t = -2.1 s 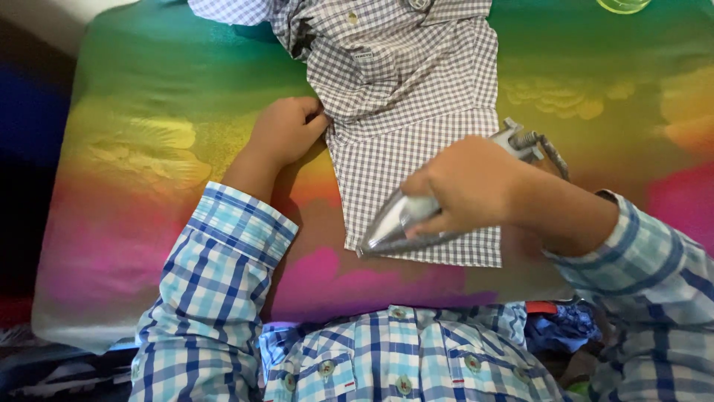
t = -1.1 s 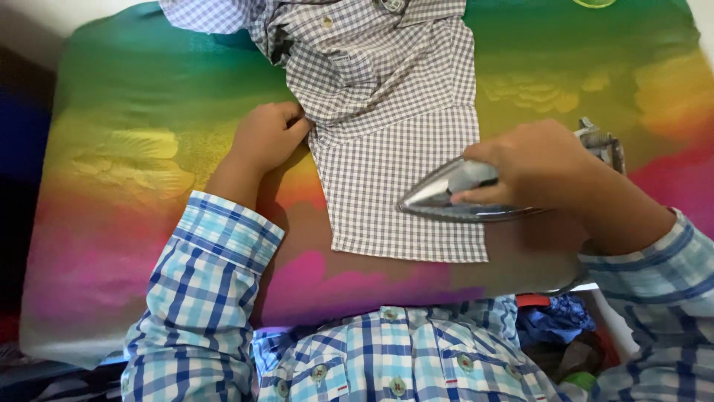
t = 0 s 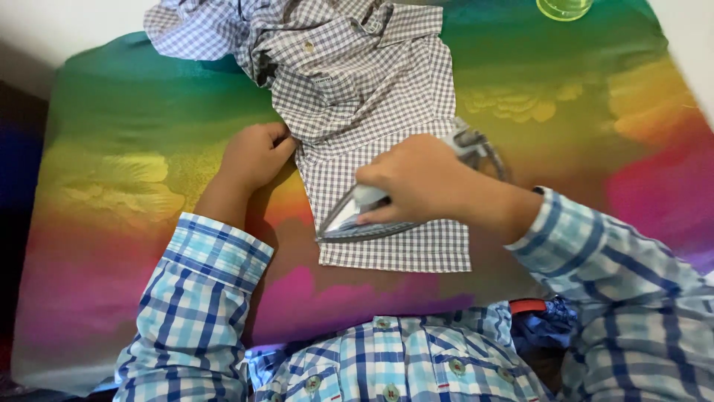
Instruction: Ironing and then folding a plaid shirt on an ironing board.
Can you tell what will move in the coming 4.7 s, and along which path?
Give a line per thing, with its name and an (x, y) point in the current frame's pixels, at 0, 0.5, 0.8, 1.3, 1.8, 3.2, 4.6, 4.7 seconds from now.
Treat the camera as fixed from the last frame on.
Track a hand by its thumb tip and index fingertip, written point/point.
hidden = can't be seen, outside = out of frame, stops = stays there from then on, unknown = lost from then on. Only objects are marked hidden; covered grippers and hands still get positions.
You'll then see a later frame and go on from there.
silver iron with gray handle: (402, 195) (455, 133) (480, 131) (502, 111) (522, 104) outside (662, 7) (662, 7)
left hand: (295, 144)/(291, 149) (293, 137)/(289, 154) (293, 139)/(289, 154) (294, 140)/(281, 162) (296, 139)/(281, 159) (291, 143)/(281, 152) (379, 179)/(359, 179) (372, 184)/(361, 171)
right hand: (361, 224)/(361, 186) (398, 120)/(436, 100) (435, 143)/(466, 114) (450, 117)/(486, 92) (471, 108)/(493, 84) outside (362, 186)/(352, 88) (356, 175)/(343, 124)

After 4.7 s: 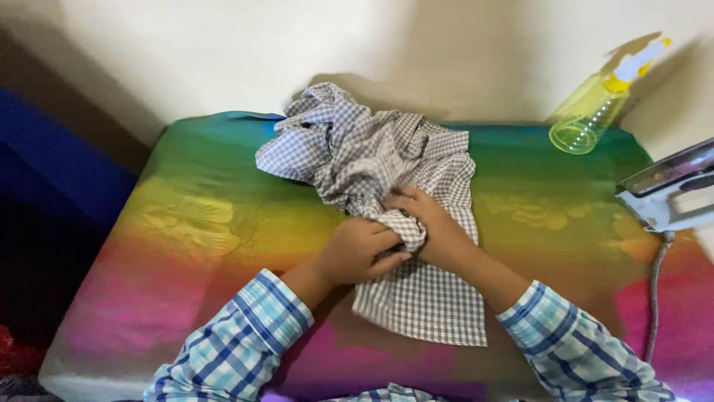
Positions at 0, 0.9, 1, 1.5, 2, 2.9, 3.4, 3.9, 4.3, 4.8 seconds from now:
gray and white plaid shirt: (396, 203) (461, 183) (470, 162) (488, 199) (464, 182) (464, 153) (480, 197) (487, 200) (486, 193) (467, 170)
left hand: (405, 259)/(396, 246) (385, 218)/(374, 184) (417, 245)/(402, 219) (428, 273)/(427, 260) (331, 174)/(336, 167) (378, 218)/(378, 214) (436, 326)/(452, 315) (412, 186)/(397, 139) (394, 151)/(393, 145) (369, 132)/(340, 90)
right hand: (390, 248)/(387, 203) (522, 122)/(520, 122) (529, 93)/(530, 94) (554, 138)/(530, 114) (468, 232)/(461, 163) (493, 175)/(462, 146) (570, 203)/(549, 198) (437, 205)/(450, 175) (450, 213)/(447, 162) (425, 201)/(432, 186)

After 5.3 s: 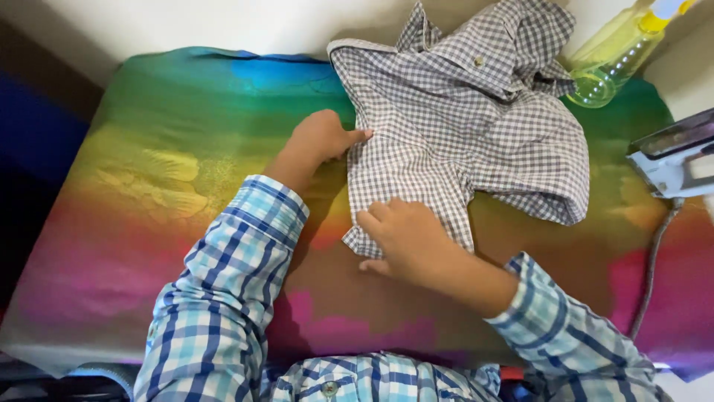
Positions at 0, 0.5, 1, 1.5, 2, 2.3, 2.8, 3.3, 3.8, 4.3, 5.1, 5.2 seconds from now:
gray and white plaid shirt: (457, 125) (448, 131) (441, 122) (442, 130) stops
left hand: (368, 137)/(341, 159) (329, 133)/(321, 124) (316, 127)/(329, 100) (316, 135)/(329, 102) (313, 139)/(328, 103) (318, 136)/(333, 103) (318, 139)/(333, 111) (324, 138)/(321, 99) (312, 138)/(324, 99) (312, 134)/(331, 107) (323, 140)/(332, 108) (323, 139)/(331, 106)
right hand: (366, 268)/(364, 222) (344, 248)/(328, 221) (465, 170)/(453, 174) (409, 243)/(438, 224) (445, 248)/(459, 240) (352, 262)/(364, 244) (321, 262)/(296, 245) (377, 204)/(383, 152) (358, 281)/(351, 206) (325, 303)/(305, 262) (368, 294)/(358, 227) (381, 312)/(372, 239)

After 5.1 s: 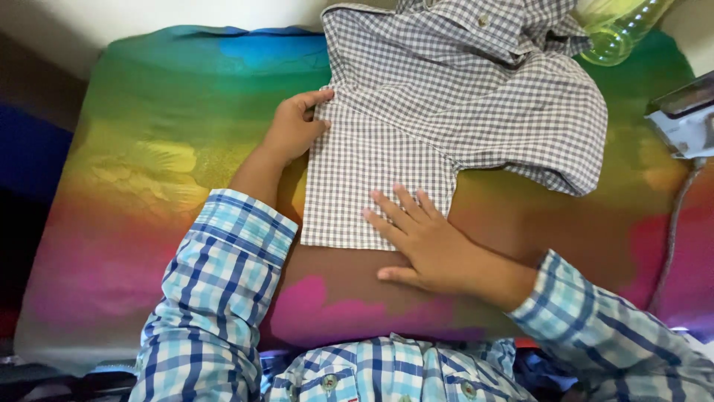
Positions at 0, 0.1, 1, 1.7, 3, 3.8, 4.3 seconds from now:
silver iron with gray handle: (684, 116) (684, 116) outside (499, 119) (409, 134) (449, 174) (447, 188)
left hand: (325, 127)/(332, 92) (325, 125)/(331, 90) (331, 117)/(339, 98) (323, 122)/(332, 97) (321, 127)/(323, 83) (327, 123)/(333, 99) (322, 113)/(315, 95)
right hand: (378, 281)/(365, 214) (393, 298)/(379, 226) outside (476, 92)/(511, 72) (382, 121)/(397, 99) (418, 171)/(427, 142) (419, 195)/(415, 163)

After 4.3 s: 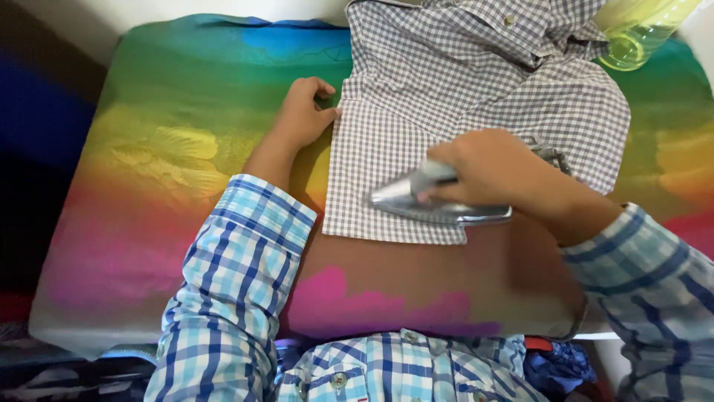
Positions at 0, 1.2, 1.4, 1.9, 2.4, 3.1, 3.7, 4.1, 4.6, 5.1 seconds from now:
silver iron with gray handle: (463, 192) (408, 171) (411, 161) (410, 126) (409, 117) (448, 152) (464, 187) (471, 193) (467, 188) (446, 167)
left hand: (338, 114)/(332, 95) (336, 109)/(336, 103) (334, 101)/(336, 101) (328, 85)/(315, 110) (328, 85)/(305, 105) (330, 98)/(330, 97) (334, 101)/(331, 98) stops
right hand: (433, 198)/(430, 166) (377, 167)/(389, 139) (375, 163)/(384, 135) (374, 109)/(405, 98) (372, 102)/(403, 85) (416, 147)/(435, 121) (438, 195)/(460, 178) (435, 172)/(447, 156) (434, 189)/(443, 171) (415, 159)/(445, 145)

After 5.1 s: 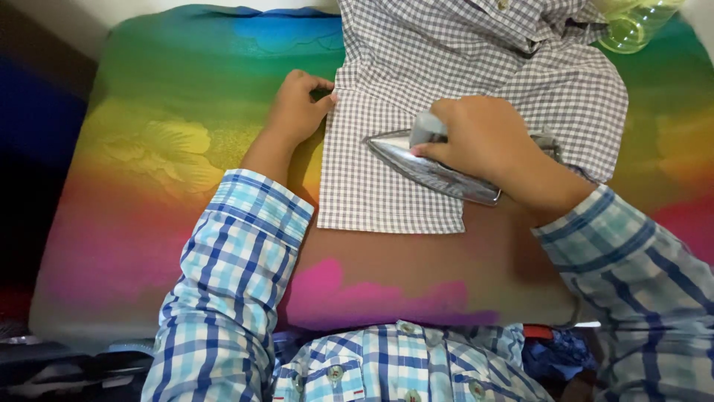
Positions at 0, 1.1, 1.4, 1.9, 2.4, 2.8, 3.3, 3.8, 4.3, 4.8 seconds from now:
silver iron with gray handle: (448, 160) (398, 148) (399, 195) (402, 176) (409, 131) (408, 120) (400, 112) (414, 117) (455, 128) (458, 156)
left hand: (336, 95)/(332, 89) (332, 91)/(333, 91) (331, 97)/(333, 94) (330, 93)/(330, 92) (327, 79)/(310, 104) (324, 83)/(325, 90) (322, 85)/(323, 83) (332, 101)/(326, 82) stops
right hand: (417, 152)/(448, 137) (358, 142)/(389, 120) (371, 214)/(366, 184) (374, 190)/(370, 158) (375, 121)/(403, 105) (375, 109)/(399, 86) (366, 101)/(389, 79) (380, 99)/(410, 79) (424, 114)/(454, 98) (426, 144)/(451, 131)

